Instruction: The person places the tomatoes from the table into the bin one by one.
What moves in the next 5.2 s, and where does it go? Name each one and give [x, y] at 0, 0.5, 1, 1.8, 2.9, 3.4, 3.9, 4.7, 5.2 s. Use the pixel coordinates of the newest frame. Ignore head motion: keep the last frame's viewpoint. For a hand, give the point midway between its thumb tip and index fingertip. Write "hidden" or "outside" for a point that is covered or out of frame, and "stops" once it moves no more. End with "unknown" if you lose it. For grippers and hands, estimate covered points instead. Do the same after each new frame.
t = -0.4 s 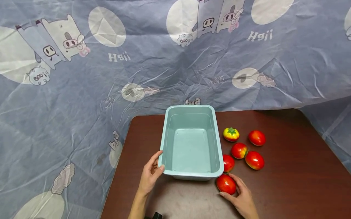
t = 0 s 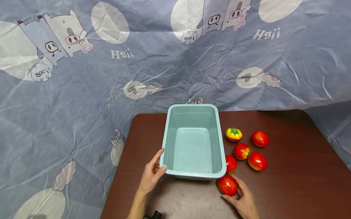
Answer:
red and yellow tomato: [228, 186] [237, 180] [242, 164] [222, 153] [188, 153] stops
right hand: [230, 185] [243, 181] [249, 166] [229, 153] [237, 145] [244, 135] [243, 131] [238, 133] [240, 132]

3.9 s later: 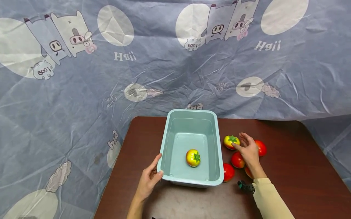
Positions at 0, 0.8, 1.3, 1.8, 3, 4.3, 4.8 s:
yellow-topped tomato: [231, 142] [230, 142] [233, 140] [235, 136] [218, 127] [179, 159] [179, 159]
right hand: [241, 138] [236, 140] [238, 139] [240, 135] [223, 126] [241, 131] [257, 136]

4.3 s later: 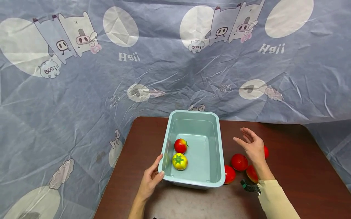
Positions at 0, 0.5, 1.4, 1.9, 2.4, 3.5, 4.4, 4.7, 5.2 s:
red and yellow tomato: [265, 152] [265, 152] [258, 150] [257, 151] [256, 151] [232, 137] [213, 136] [209, 139] [175, 176]
right hand: [243, 133] [259, 139] [265, 149] [264, 150] [264, 150] [243, 136] [227, 135] [224, 138] [228, 139]

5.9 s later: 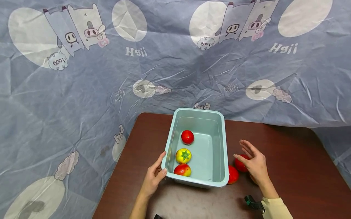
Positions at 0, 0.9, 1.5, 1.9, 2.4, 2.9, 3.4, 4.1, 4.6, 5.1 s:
red and yellow tomato: [241, 163] [241, 163] [242, 164] [243, 164] [242, 155] [238, 146] [231, 144] [201, 172] stops
right hand: [242, 148] [249, 155] [246, 159] [245, 160] [246, 152] [243, 143] [237, 142] [232, 145] [238, 155] [239, 172]

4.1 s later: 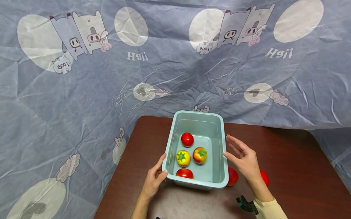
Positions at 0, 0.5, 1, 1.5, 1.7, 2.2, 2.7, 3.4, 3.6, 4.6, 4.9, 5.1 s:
red and yellow tomato: [233, 177] [233, 177] [233, 177] [232, 177] [232, 176] [232, 176] [233, 174] [241, 157] [240, 156] [221, 151] [211, 159] [195, 154]
right hand: [231, 146] [237, 157] [238, 173] [235, 177] [235, 177] [235, 177] [238, 175] [248, 159] [247, 158] [228, 152] stops

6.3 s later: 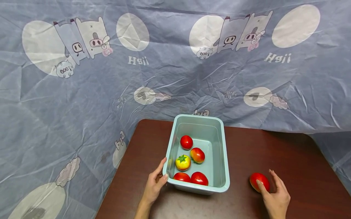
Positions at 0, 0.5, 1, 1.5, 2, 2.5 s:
red and yellow tomato: [259, 182] [259, 182] [259, 182] [257, 181] [248, 169] [230, 159]
right hand: [268, 176] [265, 181] [264, 182] [263, 180] [255, 169] [237, 159]

